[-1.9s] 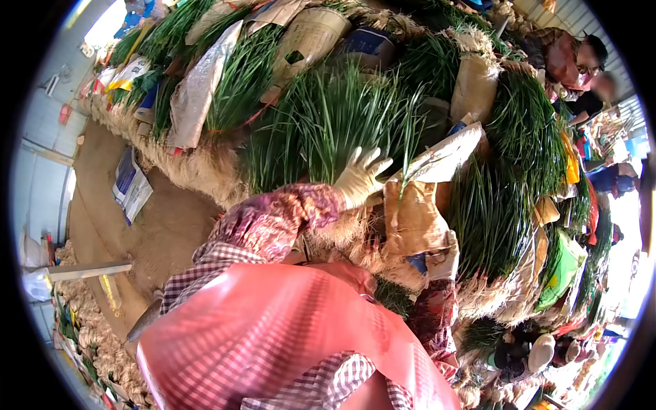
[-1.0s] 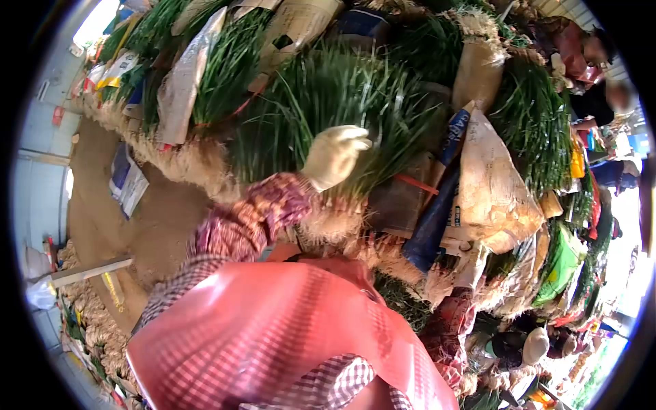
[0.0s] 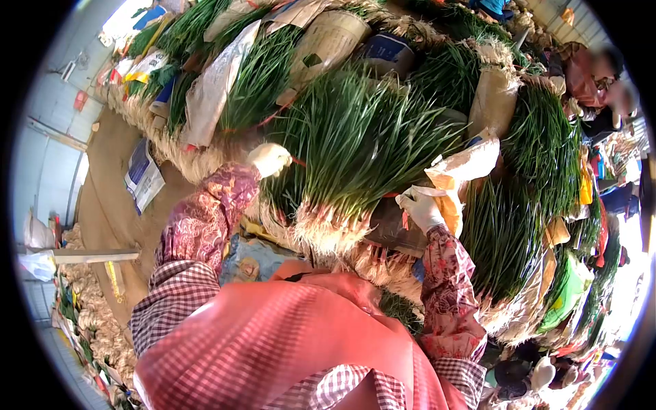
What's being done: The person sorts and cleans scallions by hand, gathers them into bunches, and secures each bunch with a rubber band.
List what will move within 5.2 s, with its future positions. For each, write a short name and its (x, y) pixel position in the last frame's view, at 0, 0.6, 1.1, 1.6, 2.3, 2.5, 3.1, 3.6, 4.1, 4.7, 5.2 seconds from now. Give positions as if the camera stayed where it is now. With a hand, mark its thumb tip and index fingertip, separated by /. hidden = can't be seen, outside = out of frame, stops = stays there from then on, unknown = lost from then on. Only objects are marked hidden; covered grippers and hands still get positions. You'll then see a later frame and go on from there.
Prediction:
red tying string: (299, 162) (285, 173) stops
small bunch of scallions: hidden hidden hidden (517, 271) (473, 256) (474, 252) (481, 252) (484, 265) (496, 253) (500, 251) (505, 267)
left hand: (285, 159)/(286, 164) (418, 281)/(430, 279) (436, 268)/(438, 264) (469, 294)/(469, 294) (461, 278)/(463, 288) (463, 281)/(466, 283) (456, 283)/(459, 285) (459, 285)/(461, 297) (471, 285)/(472, 297) (478, 286)/(477, 293) (486, 299)/(487, 296)
right hand: (399, 198)/(402, 205) (392, 344)/(400, 344) (498, 287)/(497, 295) (505, 288)/(502, 288) (489, 292)/(483, 292) (483, 272)/(489, 281) (481, 280)/(473, 279) (475, 291)/(471, 289) (444, 350)/(443, 351) (471, 332)/(472, 327) (475, 311)/(478, 309)

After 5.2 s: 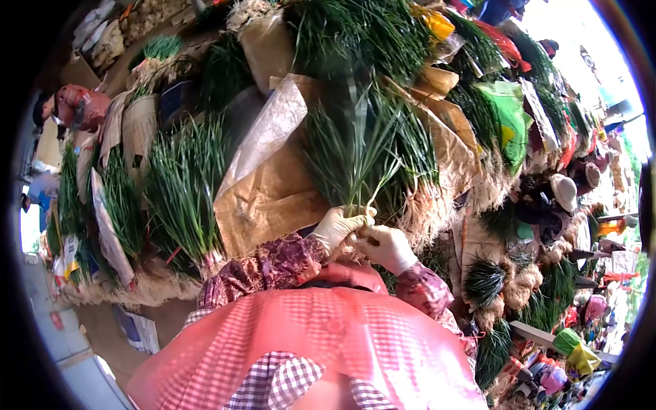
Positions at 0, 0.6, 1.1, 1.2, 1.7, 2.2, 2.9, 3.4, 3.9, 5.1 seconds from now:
small bunch of scallions: (357, 174) (329, 184) (335, 186) (332, 183) (291, 191) (306, 195) (341, 187) (336, 188) stops
left hand: (368, 217)/(371, 211) (333, 231)/(346, 237) (336, 233)/(341, 226) (335, 230)/(341, 226) (310, 228)/(324, 224) (333, 228)/(345, 226) (358, 225)/(360, 221) (353, 229)/(354, 222) (353, 225)/(360, 231) (347, 232)/(356, 235)
right hand: (359, 239)/(363, 234) (332, 215)/(330, 217) (334, 212)/(337, 211) (338, 211)/(339, 211) (429, 249)/(435, 245) (403, 193)/(411, 193) (353, 209)/(356, 210) (354, 209)/(357, 215) (366, 204)/(360, 209) (358, 209)/(356, 209)

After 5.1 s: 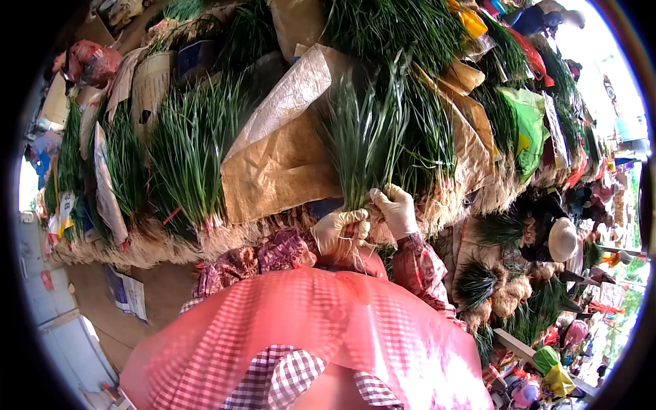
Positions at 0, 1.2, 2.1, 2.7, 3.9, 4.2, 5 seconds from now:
small bunch of scallions: (357, 169) (344, 157) (351, 170) (329, 170) (323, 170) (335, 174) (315, 165)
left hand: (361, 211)/(369, 215) (361, 198)/(360, 193) (358, 211)/(370, 211) (342, 214)/(348, 211) (334, 220)/(343, 221) (332, 226)/(338, 222) (337, 200)/(336, 196)
right hand: (375, 189)/(373, 188) (398, 178)/(393, 181) (381, 193)/(378, 195) (375, 207)/(387, 202) (407, 268)/(411, 271) (332, 207)/(332, 203) (412, 193)/(414, 193)

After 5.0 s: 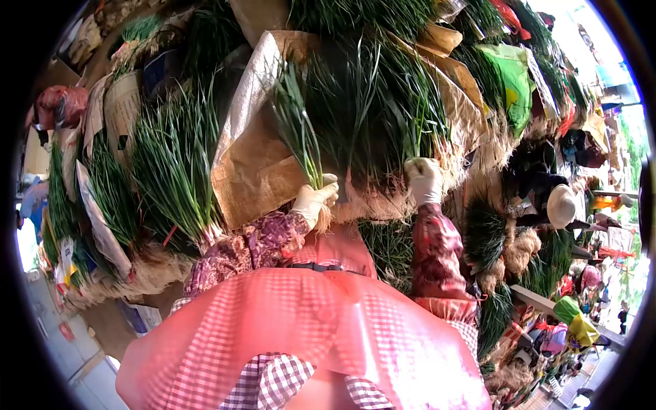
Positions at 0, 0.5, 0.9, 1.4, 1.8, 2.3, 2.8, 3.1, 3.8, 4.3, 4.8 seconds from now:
small bunch of scallions: (306, 152) (329, 140) (334, 164) (325, 168) (371, 158) (363, 156) (362, 166) (340, 164) (294, 168) (328, 173) (325, 177)
left hand: (335, 184)/(334, 180) (345, 173)/(347, 171) (344, 205)/(353, 206) (350, 206)/(356, 207) (397, 201)/(398, 196) (381, 211)/(381, 215) (362, 227)/(360, 230) (336, 216)/(337, 228) (325, 205)/(329, 200) (350, 212)/(353, 219) (334, 222)/(343, 225)
right hand: (411, 163)/(413, 163) (459, 160)/(457, 155) (356, 186)/(352, 184) (437, 185)/(432, 182) (424, 186)/(414, 183) (397, 213)/(393, 210) (373, 223)/(378, 226) (410, 247)/(414, 250) (405, 172)/(406, 173) (357, 184)/(349, 188) (369, 233)/(367, 237)

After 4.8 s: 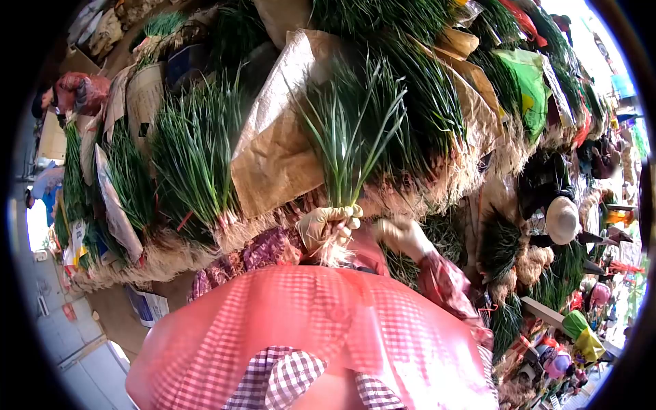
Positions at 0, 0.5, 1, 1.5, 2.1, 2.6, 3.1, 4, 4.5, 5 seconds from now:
small bunch of scallions: (342, 166) (293, 166) (331, 159) (322, 167) (314, 165) (325, 162) (332, 161) (325, 163) (330, 162) (335, 164)
left hand: (349, 210)/(358, 214) (304, 216)/(315, 216) (364, 202)/(366, 199) (331, 213)/(342, 199) (335, 206)/(338, 200) (345, 205)/(345, 198) (356, 202)/(356, 193) (335, 205)/(344, 191) (349, 203)/(353, 196) (348, 211)/(350, 204)
right hand: (383, 225)/(381, 231) (396, 248)/(409, 248) (380, 182)/(375, 182) (412, 243)/(428, 240) (441, 147)/(434, 148) (415, 156)/(415, 155) (398, 157)/(402, 159) (422, 274)/(434, 271) (393, 170)/(391, 170) (416, 176)/(413, 177)

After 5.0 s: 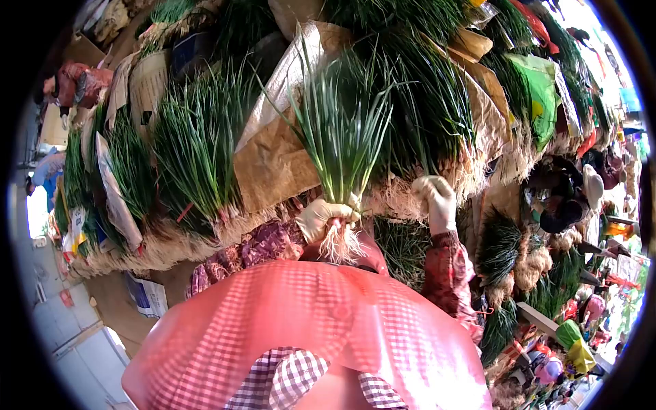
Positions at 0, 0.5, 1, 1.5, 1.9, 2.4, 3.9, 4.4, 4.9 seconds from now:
small bunch of scallions: (341, 164) (340, 163) (335, 162) (303, 152) (328, 158) (299, 166) (303, 160) (291, 162) (266, 154)
left hand: (352, 212)/(355, 206) (350, 206)/(358, 198) (343, 203)/(350, 197) (324, 196)/(326, 188) (349, 202)/(353, 195) (316, 211)/(322, 196) (315, 206)/(318, 209) (296, 210)/(313, 204) (287, 208)/(296, 191)
right hand: (424, 180)/(421, 180) (395, 197)/(390, 199) (352, 196)/(348, 196) (396, 173)/(403, 171) (358, 179)/(356, 180) (354, 188)/(359, 180) (324, 207)/(325, 197) (328, 205)/(324, 192) (397, 214)/(403, 216)

